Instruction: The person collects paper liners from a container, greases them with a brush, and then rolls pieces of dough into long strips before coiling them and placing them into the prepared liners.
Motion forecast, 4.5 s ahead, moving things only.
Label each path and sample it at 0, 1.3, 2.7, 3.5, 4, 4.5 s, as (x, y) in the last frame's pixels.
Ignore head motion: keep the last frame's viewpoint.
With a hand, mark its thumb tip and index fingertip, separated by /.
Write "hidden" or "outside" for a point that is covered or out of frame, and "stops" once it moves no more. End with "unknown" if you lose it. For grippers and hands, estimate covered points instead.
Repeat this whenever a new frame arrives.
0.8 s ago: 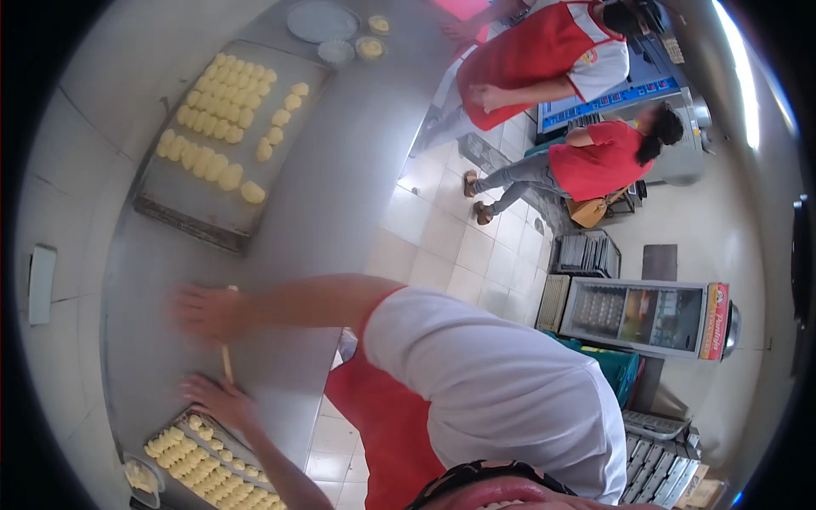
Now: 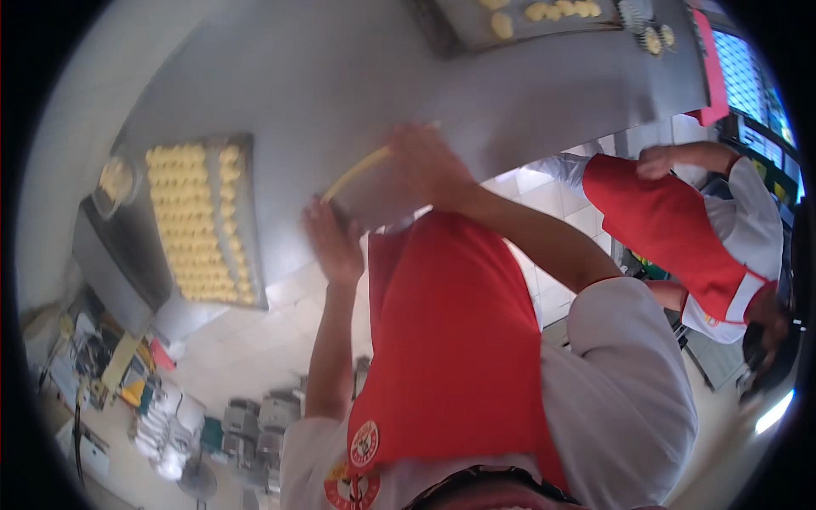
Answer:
dough strip shaped into a coil: (356, 170) (368, 187) (638, 14) stops
small fluted baking cup with coiled dough: (651, 41) (651, 41) (666, 40) (678, 32) (683, 41) (687, 50)
left hand: (355, 223)/(324, 200) (366, 190)/(375, 177) (564, 65)/(545, 61) (520, 68)/(509, 70) (525, 70)/(517, 70) (518, 95)/(508, 96)
right hand: (395, 180)/(387, 145) (403, 240)/(402, 228) (658, 37)/(660, 34) (650, 21)/(663, 10) outside (647, 15)/outside

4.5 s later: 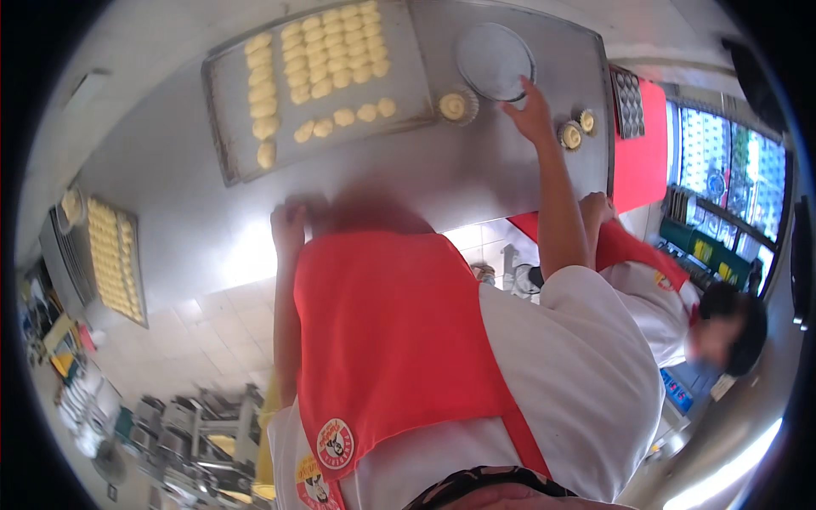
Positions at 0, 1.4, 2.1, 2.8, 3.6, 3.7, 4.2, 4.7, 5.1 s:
oval piece of yellow dough: (267, 154) (265, 125) hidden hidden hidden hidden hidden (371, 205) (412, 183)
left hand: (302, 209)/(297, 208) (260, 136)/(238, 138) (292, 204)/(286, 183) (241, 220)/(234, 193) (246, 223)/(238, 200) stops
right hand: (501, 103)/(523, 76) (470, 142)/(480, 124) (355, 210)/(363, 191) (330, 215)/(342, 198) (342, 214)/(347, 204) (362, 207)/(367, 197) (356, 193)/(360, 185) (367, 196)/(376, 183) (408, 177)/(421, 162)

